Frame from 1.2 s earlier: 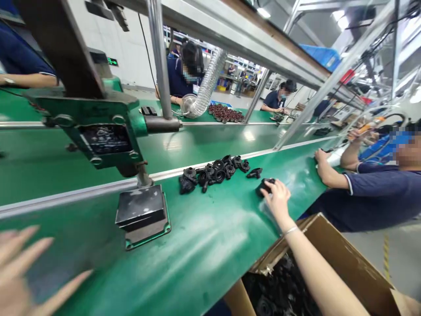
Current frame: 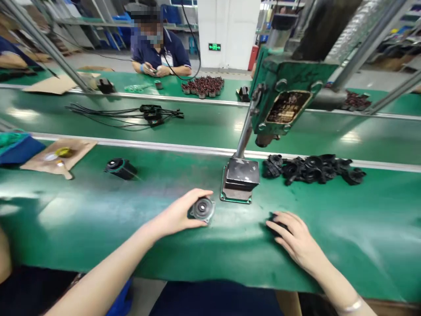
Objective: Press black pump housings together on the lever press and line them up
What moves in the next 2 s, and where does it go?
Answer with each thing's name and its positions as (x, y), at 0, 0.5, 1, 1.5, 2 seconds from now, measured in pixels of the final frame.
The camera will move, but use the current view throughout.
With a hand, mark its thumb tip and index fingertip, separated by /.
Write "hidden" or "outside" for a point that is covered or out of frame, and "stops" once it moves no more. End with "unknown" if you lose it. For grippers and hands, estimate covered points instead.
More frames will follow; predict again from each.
black pump body with green seal: (202, 209) (241, 223) (233, 220) (231, 222) (230, 222)
black pump cover with spout: (278, 226) (278, 215) (247, 223) stops
left hand: (204, 220)/(210, 193) (246, 246)/(243, 206) (247, 243)/(243, 209) stops
right hand: (276, 236)/(270, 221) (275, 218)/(278, 213) (245, 230)/(246, 217) (244, 231)/(245, 217) (244, 233)/(249, 220)

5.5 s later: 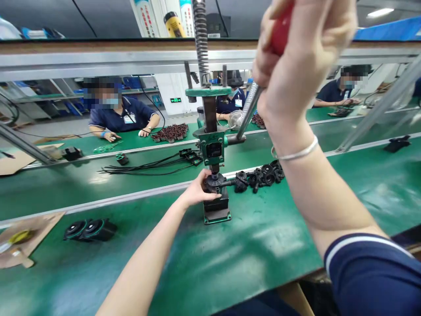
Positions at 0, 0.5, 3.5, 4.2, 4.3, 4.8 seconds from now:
metal press lever with red grip: (253, 98) (236, 112) stops
black pump body with green seal: (212, 190) (216, 243) hidden hidden hidden hidden
black pump cover with spout: (216, 181) (226, 250) hidden hidden hidden hidden
black pump body with green seal: (99, 230) (99, 230) (159, 249) (211, 243) stops
black pump cover with spout: hidden hidden (242, 182) (257, 206) (255, 209) (257, 210)
left hand: (221, 195)/(213, 178) (222, 255)/(225, 227) (157, 255)/(164, 239) (219, 208)/(221, 183) (221, 204)/(225, 182) (222, 202)/(224, 189)
right hand: outside/(236, 16) (242, 227)/(231, 201) (239, 188)/(239, 179) (258, 206)/(255, 202) (256, 207)/(253, 203) (257, 208)/(253, 204)

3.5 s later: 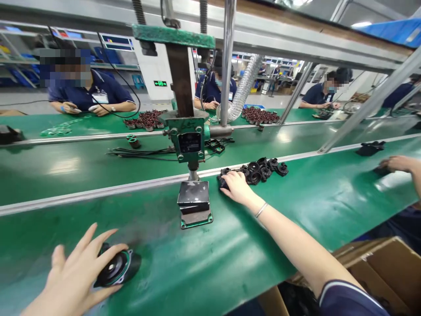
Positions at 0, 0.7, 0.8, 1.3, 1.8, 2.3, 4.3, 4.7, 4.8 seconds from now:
black pump body with green seal: (116, 267) (184, 258) stops
black pump cover with spout: (226, 181) (241, 208) (238, 211) (240, 212) (240, 213) (240, 213) (240, 213) (243, 216) (244, 218)
left hand: (112, 276)/(125, 253) (196, 214)/(201, 184) (199, 209)/(206, 182) (201, 206)/(205, 190) (202, 205)/(205, 188) (201, 205)/(205, 185) unknown
right hand: (222, 188)/(222, 178) (242, 209)/(239, 203) (239, 210)/(236, 204) (241, 211)/(237, 206) (240, 212)/(237, 207) (240, 212)/(237, 207) (240, 216)/(240, 210) (239, 221)/(243, 213) (237, 224)/(245, 215)

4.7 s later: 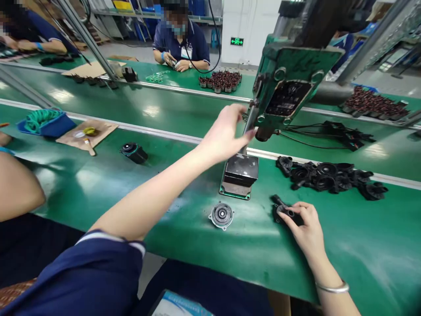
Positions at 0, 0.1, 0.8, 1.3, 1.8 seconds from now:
black pump body with green seal: (222, 215) (222, 215) (232, 219) (227, 218) (227, 218)
black pump cover with spout: (287, 212) (288, 215) (275, 221) (237, 217) (236, 216)
left hand: (250, 147)/(247, 125) (234, 185)/(238, 159) (234, 238)/(236, 199) (234, 236)/(235, 205) (233, 235)/(235, 205)
right hand: (281, 215)/(288, 210) (277, 217)/(289, 213) (274, 220)/(283, 219) (233, 222)/(240, 215) (232, 222)/(239, 214)

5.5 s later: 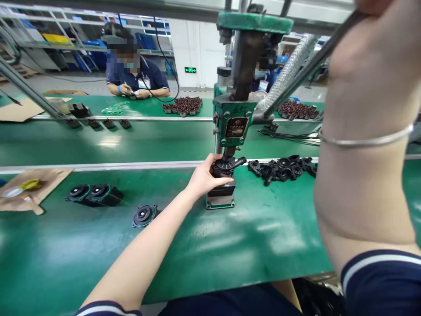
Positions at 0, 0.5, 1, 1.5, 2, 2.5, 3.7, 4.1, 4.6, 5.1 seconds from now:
black pump body with green seal: (222, 173) (223, 175) (223, 223) (223, 230) (225, 231) (247, 225) hidden hidden hidden hidden
black pump cover with spout: (227, 163) (228, 168) (232, 221) (230, 226) (231, 228) (256, 219) hidden hidden hidden hidden
black pump body with green seal: (145, 216) (145, 216) (145, 216) (145, 216) (145, 216) (145, 216) (226, 226) (227, 226) (221, 229) (222, 229)
black pump cover with spout: hidden hidden hidden hidden hidden hidden (251, 203) (249, 208) (227, 223) (227, 224)
left hand: (233, 181)/(223, 160) (230, 185)/(222, 162) (232, 233)/(228, 204) (232, 243)/(229, 217) (233, 241)/(228, 217) (214, 252)/(208, 211) (228, 239)/(222, 206) (230, 241)/(224, 214) stops

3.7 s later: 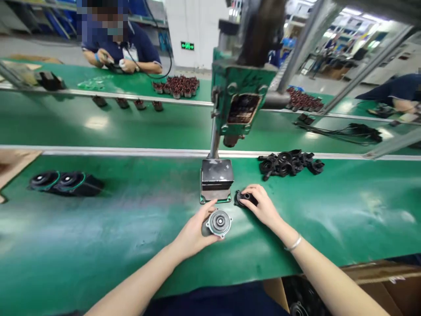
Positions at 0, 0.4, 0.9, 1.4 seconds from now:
black pump cover with spout: (246, 198) (244, 205) (220, 222) (220, 222)
left hand: (220, 237)/(215, 201) (222, 239)/(217, 210) stops
right hand: (242, 198)/(243, 192) (244, 207)/(247, 202) (221, 228)/(221, 216) (221, 228)/(221, 217)

